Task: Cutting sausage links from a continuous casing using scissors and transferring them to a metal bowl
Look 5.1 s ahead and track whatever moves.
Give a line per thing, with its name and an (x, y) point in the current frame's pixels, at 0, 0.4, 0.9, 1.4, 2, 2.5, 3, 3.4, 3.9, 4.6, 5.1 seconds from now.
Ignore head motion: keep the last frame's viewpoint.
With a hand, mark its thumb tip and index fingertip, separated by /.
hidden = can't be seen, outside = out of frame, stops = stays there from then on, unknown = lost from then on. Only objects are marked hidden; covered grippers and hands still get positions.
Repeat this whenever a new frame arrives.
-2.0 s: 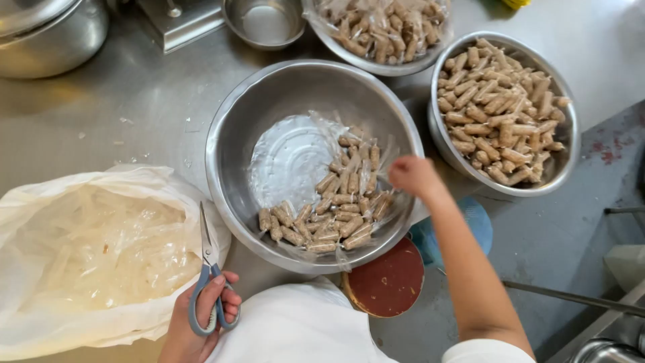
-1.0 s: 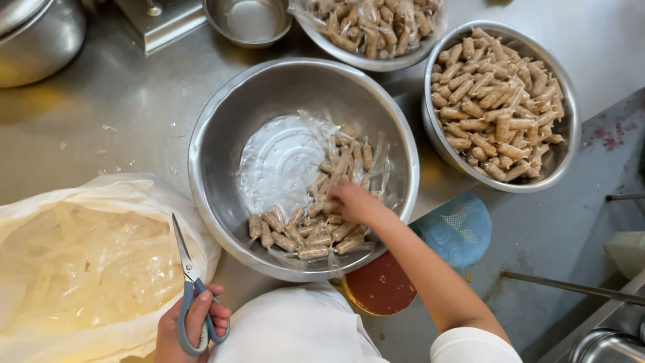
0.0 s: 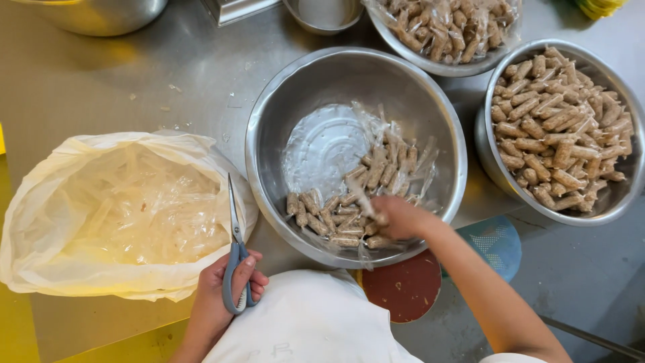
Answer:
gray-handled scissors: (238, 246) (239, 249) (239, 253) (227, 255) (188, 280) (166, 298) (144, 304) (143, 298) (134, 298) (152, 304) (87, 318)
bunch of sausage links: (374, 212) (372, 216) (395, 182) (378, 197) (248, 186) (213, 205) (201, 214) (190, 229) (193, 224) (212, 206) (181, 162)
left hand: (252, 256)/(261, 260) (254, 258)/(261, 262) (253, 264)/(260, 267) (243, 268)/(248, 266) (183, 315)/(180, 317) (163, 332)/(169, 321) (151, 340)/(148, 342) (150, 329)/(156, 327) (140, 329)/(148, 331) (154, 338)/(156, 335) (91, 349)/(119, 340)
right hand: (379, 230)/(368, 221) (375, 233)/(369, 206) (383, 195)/(391, 165) (369, 214)/(387, 180) (242, 213)/(241, 188) (210, 231)/(207, 196) (199, 238)/(192, 208) (188, 248)/(179, 223) (198, 240)/(187, 215) (226, 208)/(217, 198) (174, 171)/(175, 147)

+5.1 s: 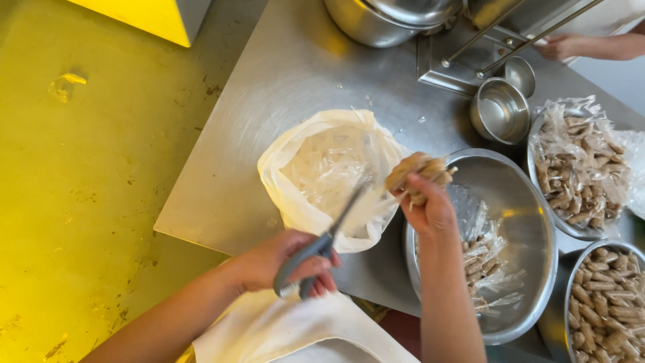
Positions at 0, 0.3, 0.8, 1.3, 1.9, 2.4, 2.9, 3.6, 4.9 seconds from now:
gray-handled scissors: (328, 240) (357, 256) (352, 254) (350, 254) (342, 245) (338, 249) (341, 250) (337, 248) (371, 225)
bunch of sausage links: (417, 174) (418, 175) (412, 184) (410, 191) (399, 197) (396, 199) (399, 196) (395, 198) (599, 338)
left hand: (330, 265)/(334, 270) (360, 281)/(356, 294) (354, 277)/(352, 288) (353, 278)/(351, 289) (349, 266)/(347, 272) (339, 273)/(342, 280) (339, 274)/(341, 282) (337, 273)/(337, 278) (377, 241)/(375, 247)
right hand: (410, 177)/(417, 162) (419, 167)/(421, 160) (410, 178)/(414, 167) (415, 184)/(417, 176) (406, 186)/(399, 185) (400, 189)/(401, 191) (406, 188)/(404, 188) (408, 188)/(407, 184) (640, 352)/(604, 328)

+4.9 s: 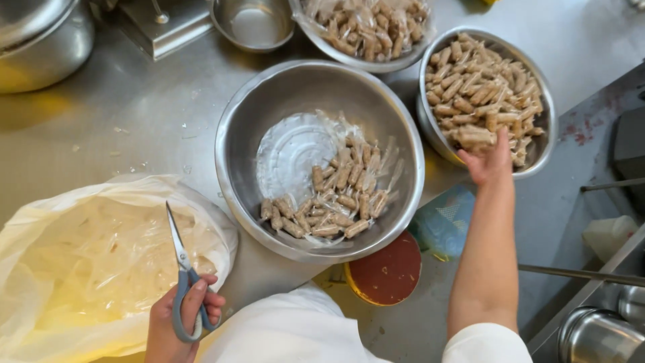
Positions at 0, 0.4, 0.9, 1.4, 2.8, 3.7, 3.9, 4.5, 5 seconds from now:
gray-handled scissors: (186, 272) (203, 269) (219, 270) (217, 274) (233, 270) (230, 275) (223, 286) (204, 304) (160, 337)
bunch of sausage links: hidden hidden (319, 173) (361, 174) (366, 181) (357, 185) (358, 161) (229, 213) (182, 246)
left hand: (203, 281)/(216, 280) (222, 275)/(232, 274) (237, 277)/(243, 276) (235, 283)/(241, 281) (252, 280)/(254, 279) (249, 285)/(248, 281) (242, 297)/(241, 291) (209, 338)/(202, 334) outside
right hand: (504, 126)/(477, 125) (363, 202)/(374, 198) (319, 177)/(326, 166) (373, 184)/(361, 176) (363, 185)/(367, 161) (365, 200)/(350, 170) (348, 183)/(360, 144) (221, 243)/(216, 196) (183, 278)/(168, 232)

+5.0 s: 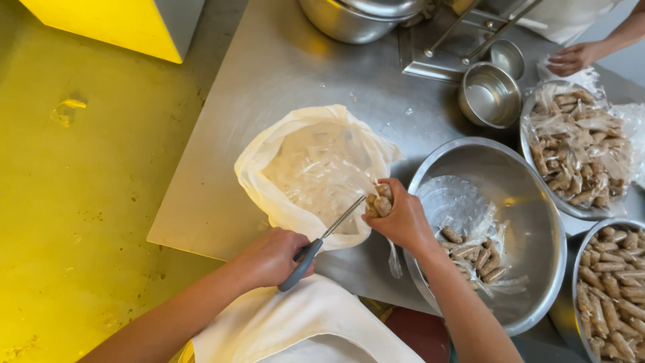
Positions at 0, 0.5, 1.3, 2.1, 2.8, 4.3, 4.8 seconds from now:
gray-handled scissors: (319, 243) (308, 244) (299, 239) (305, 224) (336, 243) (329, 245) (311, 234)
bunch of sausage links: (379, 201) (365, 206) (352, 211) (389, 171) (393, 173) (386, 193) (426, 215)
left hand: (315, 267)/(303, 265) (302, 271)/(296, 270) (294, 265)/(288, 262) (310, 251)/(314, 255) (340, 262)/(336, 278) (333, 265)/(336, 278) (320, 247)/(321, 256)
right hand: (364, 221)/(375, 184) (358, 222)/(362, 192) (347, 231)/(345, 202) (393, 164)/(381, 152) (405, 159)/(403, 160) (398, 184)/(394, 177) (440, 209)/(437, 202)

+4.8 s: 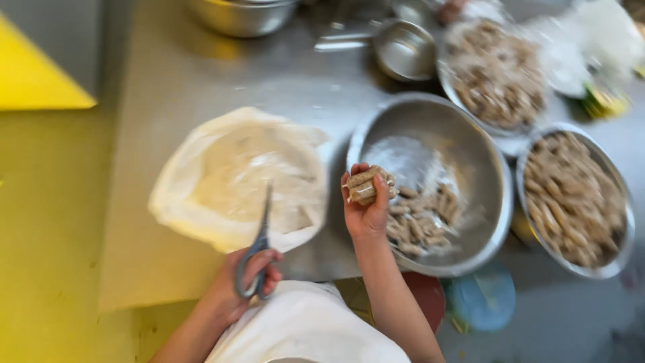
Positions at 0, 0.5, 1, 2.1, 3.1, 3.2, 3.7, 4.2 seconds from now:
gray-handled scissors: (261, 243) (313, 228) (328, 218) (322, 216) (335, 220) (339, 222) (321, 214) (292, 214)
bunch of sausage links: (368, 186) (583, 233) hidden hidden hidden hidden hidden hidden
bunch of sausage links: hidden hidden hidden hidden hidden (399, 226) (414, 201) (444, 168)
left hand: (273, 253)/(279, 260) (321, 238)/(325, 248) (338, 229)/(340, 235) (333, 228)/(334, 235) (346, 232)/(349, 236) (351, 235)/(352, 238) (336, 227)/(340, 225) (294, 219)/(311, 219)
right hand: (377, 176)/(374, 170) (627, 231)/(595, 224) (569, 220)/(571, 219) (582, 234)/(574, 231) (409, 233)/(409, 223) (403, 239)/(407, 224) (420, 206)/(423, 197) (429, 174)/(438, 172)

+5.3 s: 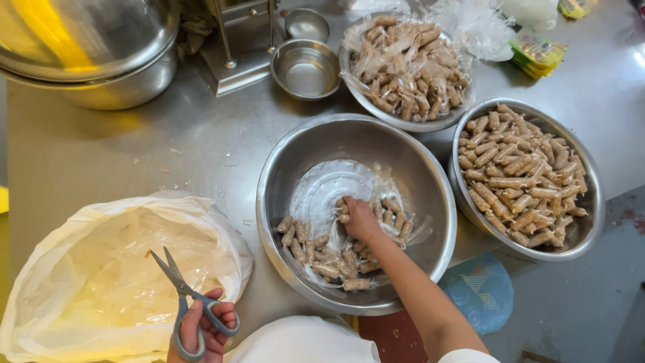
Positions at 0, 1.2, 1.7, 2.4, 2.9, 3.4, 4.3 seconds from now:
gray-handled scissors: (187, 295) (154, 362) outside (156, 349) (150, 360) (120, 362) (147, 357)
bunch of sausage links: (343, 211) (223, 259) (208, 274) (195, 291) (197, 282) (210, 284) (197, 228)
left hand: (200, 302)/(218, 292) outside outside outside outside outside outside
right hand: (347, 221)/(344, 198) (219, 288)/(210, 258) (214, 302)/(209, 279) (203, 320)/(197, 296) (203, 302)/(209, 280) (221, 301)/(225, 281) (186, 224)/(193, 212)

